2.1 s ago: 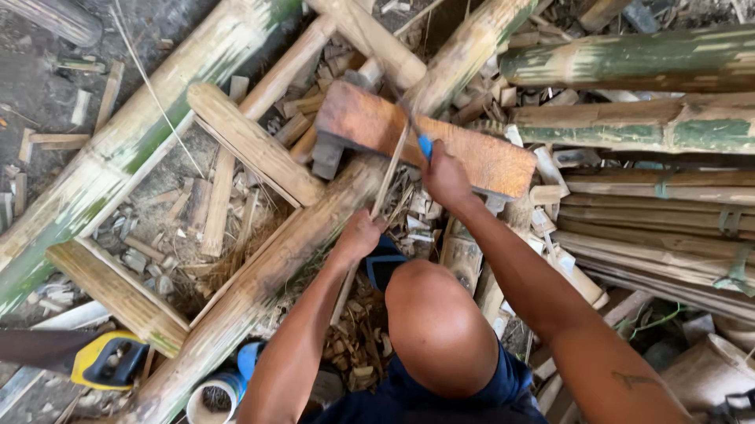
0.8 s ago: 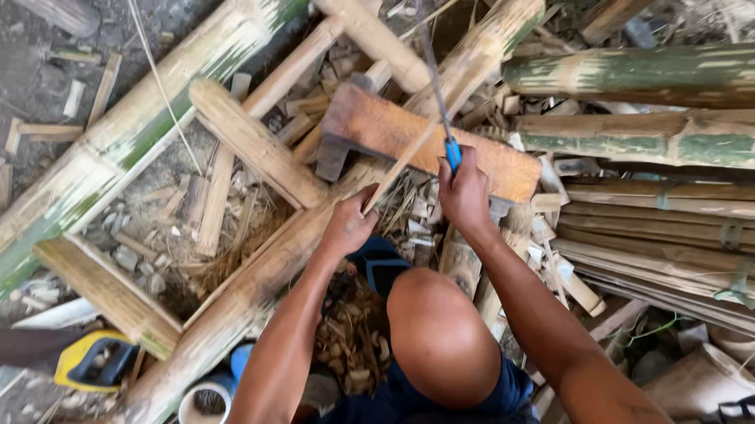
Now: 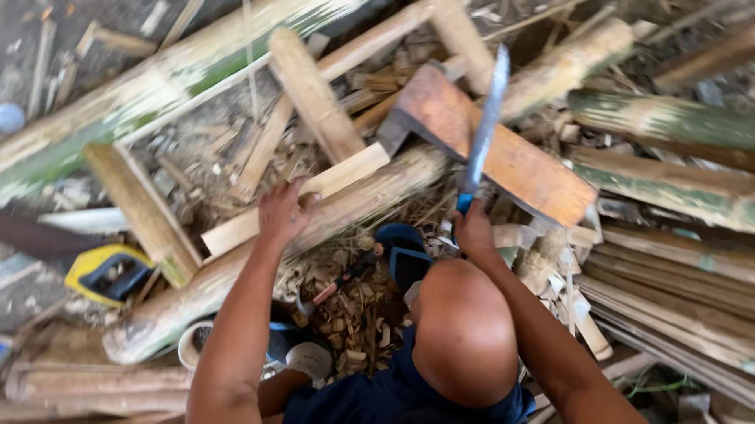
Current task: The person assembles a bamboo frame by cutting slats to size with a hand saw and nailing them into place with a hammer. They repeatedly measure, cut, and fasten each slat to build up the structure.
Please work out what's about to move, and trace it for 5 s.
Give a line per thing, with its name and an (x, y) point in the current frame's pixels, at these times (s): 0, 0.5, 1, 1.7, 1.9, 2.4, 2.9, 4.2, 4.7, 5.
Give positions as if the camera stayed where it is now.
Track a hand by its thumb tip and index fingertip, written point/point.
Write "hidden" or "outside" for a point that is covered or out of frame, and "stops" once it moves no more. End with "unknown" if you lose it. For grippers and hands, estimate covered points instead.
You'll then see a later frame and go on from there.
machete with blue handle: (485, 135) (460, 168) stops
short pale bamboo slat: (297, 198) (267, 207) (262, 207) (258, 219) stops
claw hammer with pink and black handle: (336, 285) (336, 285) (336, 285) (332, 284) (332, 278) (301, 268) (376, 185) (382, 185) (391, 190) (413, 216)
left hand: (316, 197)/(307, 179) (277, 207)/(269, 190) (270, 205)/(264, 189) (185, 355)/(187, 350) (199, 335)/(205, 332) (199, 319)/(200, 311) (295, 211)/(290, 206) (328, 173)/(325, 164) (326, 193)/(312, 179) (329, 195)/(313, 178)
right hand: (457, 210)/(470, 206) (357, 211)/(364, 207) (305, 195)/(308, 189) (325, 292)/(316, 290) (321, 298)/(313, 287) (279, 294)/(283, 282) (355, 202)/(358, 192) (368, 197)/(374, 193) (376, 203)/(379, 196) (367, 212)/(365, 191)

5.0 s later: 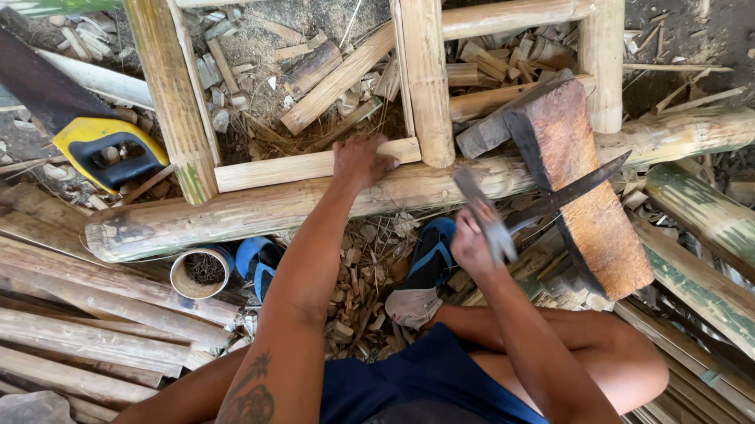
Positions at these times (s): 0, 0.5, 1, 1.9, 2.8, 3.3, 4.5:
claw hammer with pink and black handle: (481, 224) (443, 173) (479, 196) (254, 224) (232, 222) (211, 207) (205, 212)
left hand: (397, 165)/(384, 139) (395, 162)/(384, 142) (393, 163)/(382, 139) (204, 270)/(207, 267) (167, 188)/(173, 188) (199, 182)/(192, 180) (216, 181)/(147, 149)
right hand: (460, 211)/(467, 188) (440, 189)/(447, 188) (452, 198)/(458, 195) (271, 231)/(262, 205) (250, 226)/(232, 192) (246, 219)/(217, 176) (247, 217)/(205, 191)

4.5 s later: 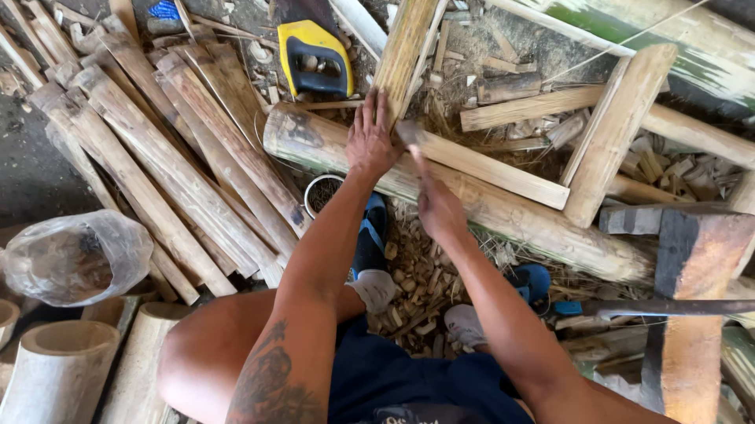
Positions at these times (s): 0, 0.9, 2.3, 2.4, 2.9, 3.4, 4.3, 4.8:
claw hammer with pink and black handle: (422, 168) (427, 168) (533, 226) (543, 222) (527, 219) (526, 204) (515, 222) (478, 223)
left hand: (402, 146)/(380, 92) (339, 199)/(338, 202) (490, 177)/(491, 174) (487, 177)/(488, 175) (486, 178)/(490, 171) (473, 176)/(475, 164) (475, 175)/(480, 157) (377, 199)/(370, 199)
right hand: (427, 190)/(429, 152) (429, 185)/(420, 147) (528, 251)/(543, 217) (534, 246)/(554, 214) (517, 238)/(530, 205) (520, 228)/(534, 199) (513, 243)/(525, 215) (478, 251)/(486, 219)

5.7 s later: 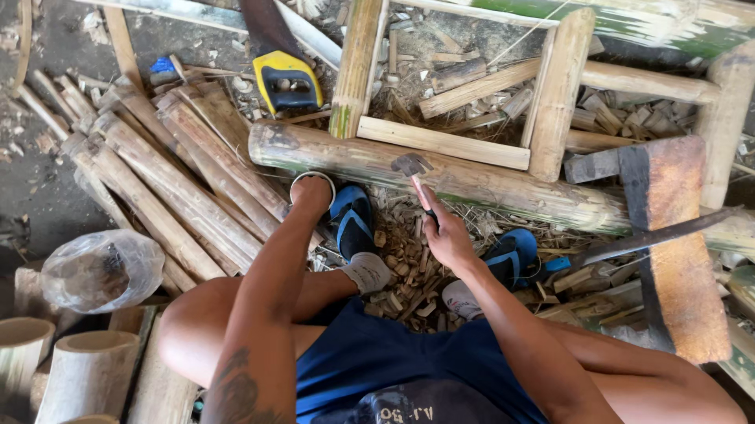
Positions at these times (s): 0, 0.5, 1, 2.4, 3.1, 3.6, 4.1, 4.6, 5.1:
claw hammer with pink and black handle: (422, 198) (545, 217) (551, 209) (543, 208) (540, 199) (547, 198) (446, 232) hidden hidden
left hand: (321, 191)/(322, 193) (503, 171)/(506, 160) (524, 169)/(525, 165) (514, 176)/(518, 156) (505, 185)/(513, 159) (508, 174)/(511, 153) (383, 163)/(384, 155) (229, 177)/(223, 173) (223, 202)/(211, 204)
right hand: (425, 221)/(424, 187) (550, 229)/(566, 200) (563, 219)/(572, 183) (561, 215)/(561, 177) (564, 214)/(556, 176) (563, 216)/(566, 178) (458, 240)/(452, 227) (292, 222)/(282, 210) (274, 226)/(268, 217)

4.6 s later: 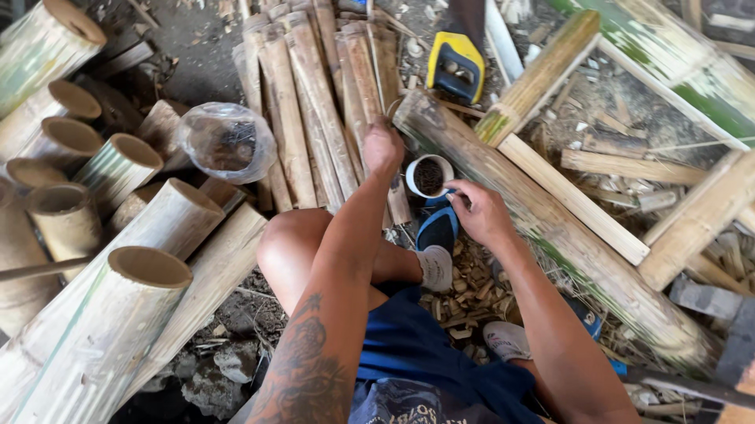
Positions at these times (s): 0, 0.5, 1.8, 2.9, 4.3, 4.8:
machete with blue handle: (696, 387) (696, 387) (696, 387) (696, 387) (687, 405) outside
long pale bamboo slat: (373, 124) (366, 126) (402, 83) (602, 205) (612, 212) (662, 271)
left hand: (393, 128)/(389, 122) (367, 145)/(356, 140) (404, 120)/(395, 98) (639, 237)/(656, 217) (658, 266)/(660, 244) (716, 319)/(721, 294)
right hand: (449, 197)/(447, 182) (425, 191)/(422, 180) (483, 201)/(477, 190) (646, 248)/(638, 247) (616, 370)/(616, 374) (717, 409)/outside

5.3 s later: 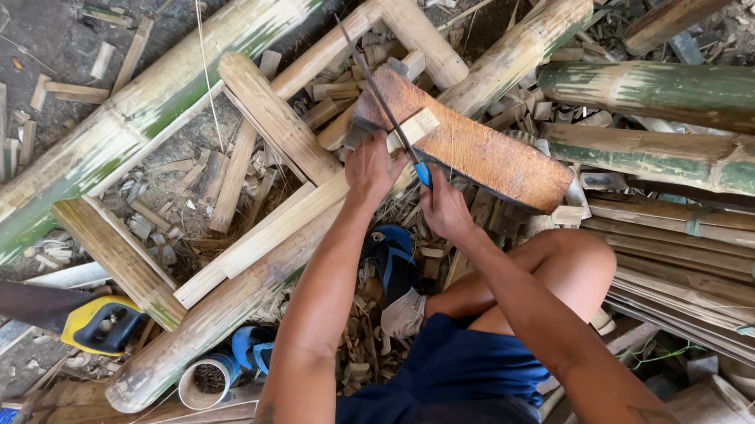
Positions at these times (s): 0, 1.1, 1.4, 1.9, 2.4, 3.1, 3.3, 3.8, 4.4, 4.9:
machete with blue handle: (387, 112) (449, 91) (463, 72) (463, 84) (442, 115) (463, 81) (464, 84) (433, 97) (426, 109) (426, 109)
long pale bamboo slat: (330, 192) (405, 197) (428, 142) (425, 162) (410, 200) (398, 201) (402, 197) (316, 207) (215, 226) (221, 221)
left hand: (401, 156)/(381, 141) (411, 207)/(405, 193) (401, 208)/(397, 197) (403, 205)/(401, 197) (400, 222)/(399, 223) (399, 210)/(397, 202) (398, 208)/(390, 197) (330, 217)/(314, 190) (230, 219)/(219, 206) (233, 217)/(224, 204)
right hand: (424, 188)/(427, 164) (462, 160)/(474, 155) (467, 149)/(480, 141) (462, 155)/(475, 150) (456, 169)/(475, 154) (463, 159)/(475, 163) (462, 165)/(474, 164) (442, 173)/(458, 139) (274, 214)/(261, 190) (277, 217)/(265, 195)

